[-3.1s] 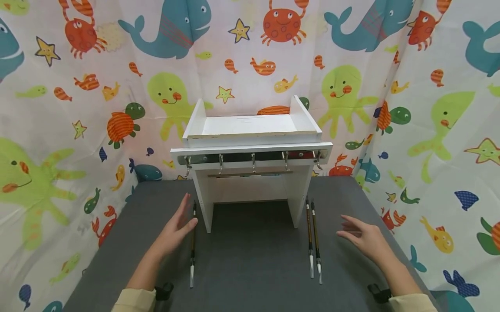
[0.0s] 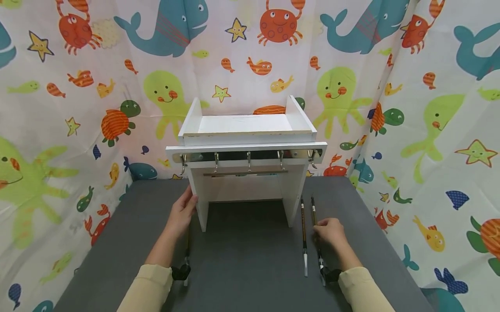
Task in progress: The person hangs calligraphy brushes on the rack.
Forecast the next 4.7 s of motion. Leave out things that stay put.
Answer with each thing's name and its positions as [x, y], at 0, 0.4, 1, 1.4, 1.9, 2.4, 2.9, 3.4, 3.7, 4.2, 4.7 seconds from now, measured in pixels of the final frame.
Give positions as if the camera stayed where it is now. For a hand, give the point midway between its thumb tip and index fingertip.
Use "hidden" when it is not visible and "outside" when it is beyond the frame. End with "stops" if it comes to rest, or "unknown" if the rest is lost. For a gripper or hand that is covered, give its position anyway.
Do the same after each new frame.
brown calligraphy brush with white tip: [318, 239] [317, 233] [319, 224] [321, 217] [317, 213] [304, 216] [292, 220] [286, 224] [286, 223] [283, 223] [282, 219]
right hand: [317, 227] [316, 221] [320, 209] [322, 203] [319, 202] [304, 210] [291, 217] [286, 221] [285, 220] [282, 218] [281, 214]

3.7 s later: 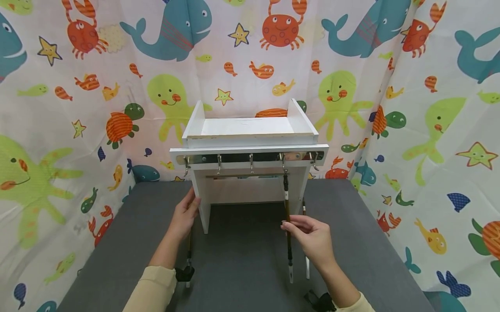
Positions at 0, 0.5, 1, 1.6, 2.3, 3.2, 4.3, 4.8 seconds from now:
brown calligraphy brush with white tip: [288, 224] [285, 223] [284, 219] [284, 207] [275, 204] stops
right hand: [287, 221] [284, 219] [283, 215] [286, 207] [306, 203] [308, 214] [310, 227] [311, 230]

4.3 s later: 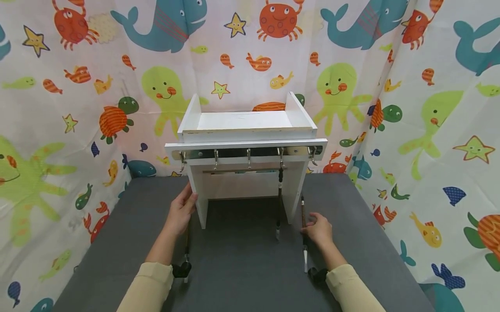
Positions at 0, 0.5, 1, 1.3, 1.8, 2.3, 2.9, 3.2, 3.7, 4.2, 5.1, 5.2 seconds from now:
reddish-brown calligraphy brush with white tip: [304, 231] [307, 231] [307, 228] [308, 224] [311, 215] [316, 210] [310, 206] [308, 205] [300, 209] [284, 214] [263, 222] [263, 222]
right hand: [307, 221] [308, 224] [307, 221] [308, 217] [310, 209] [314, 205] [309, 204] [306, 204] [298, 209] [283, 216] [265, 226] [264, 226]

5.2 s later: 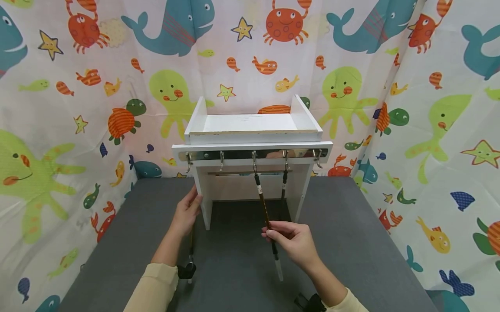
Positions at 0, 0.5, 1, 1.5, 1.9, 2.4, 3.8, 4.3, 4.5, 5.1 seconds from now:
reddish-brown calligraphy brush with white tip: [268, 223] [265, 221] [261, 218] [256, 214] [252, 202] stops
right hand: [269, 228] [266, 225] [264, 221] [262, 219] [266, 216] [303, 196] [306, 186] stops

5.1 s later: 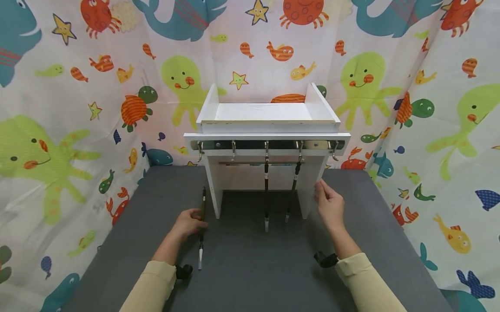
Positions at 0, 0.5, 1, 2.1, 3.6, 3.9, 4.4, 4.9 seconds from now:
brown calligraphy brush with white tip: [202, 225] [201, 226] [199, 228] [198, 210] [199, 188] [214, 195] [224, 203] [227, 207]
left hand: [207, 216] [205, 220] [204, 220] [204, 207] [209, 194] [222, 201] [232, 210] [233, 213]

